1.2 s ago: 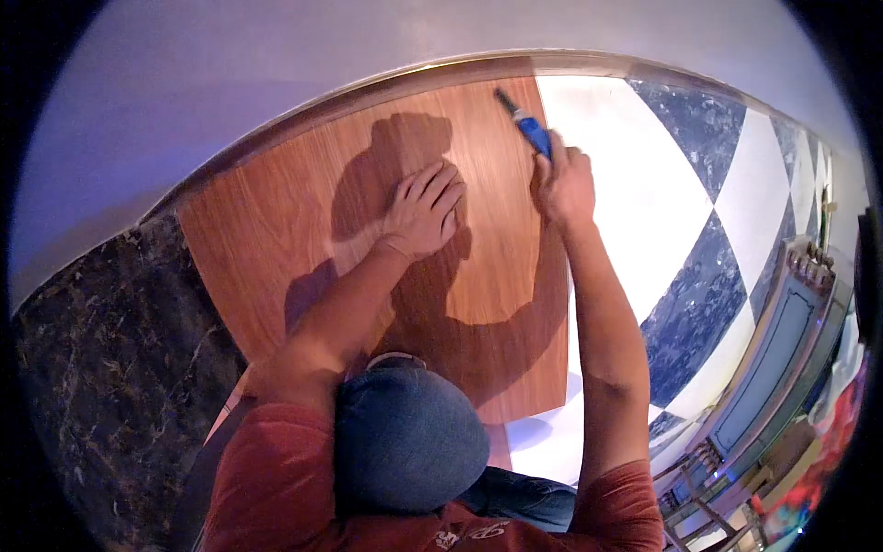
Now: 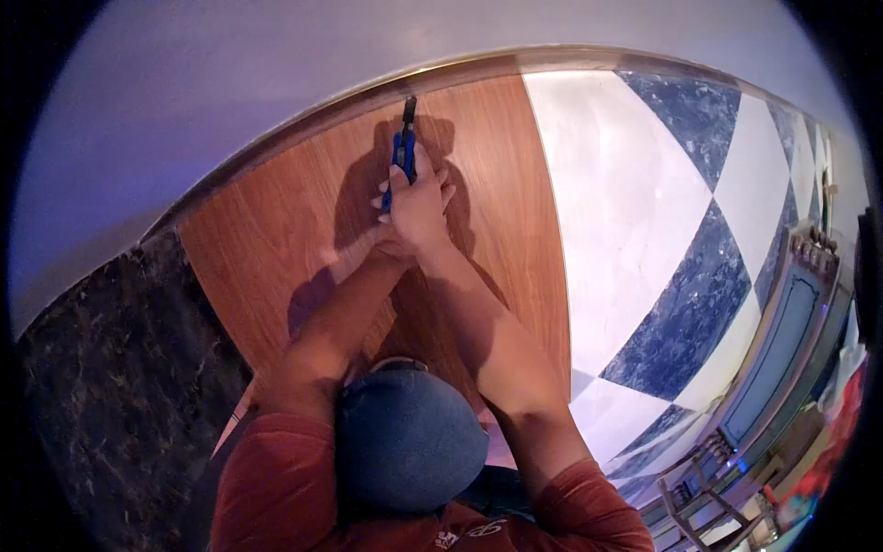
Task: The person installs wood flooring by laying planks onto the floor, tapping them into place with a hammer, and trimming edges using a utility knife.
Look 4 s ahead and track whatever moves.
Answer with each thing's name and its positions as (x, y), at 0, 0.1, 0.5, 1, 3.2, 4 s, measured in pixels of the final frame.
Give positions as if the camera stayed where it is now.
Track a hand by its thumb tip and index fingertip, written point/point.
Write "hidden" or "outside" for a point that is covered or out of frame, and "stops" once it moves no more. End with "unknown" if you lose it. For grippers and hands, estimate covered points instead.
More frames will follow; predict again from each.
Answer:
blue utility knife: (404, 150) (413, 149) (390, 158) (425, 150) (347, 183) (494, 259)
left hand: (450, 201)/(444, 169) (440, 186)/(436, 158) (389, 177)/(410, 160) (397, 180)/(418, 162) (442, 219)/(448, 180) (440, 219)/(448, 188)
right hand: (402, 167)/(412, 145) (407, 165)/(422, 142) (381, 173)/(411, 152) (418, 170)/(429, 146) (365, 194)/(378, 172) (481, 286)/(481, 270)

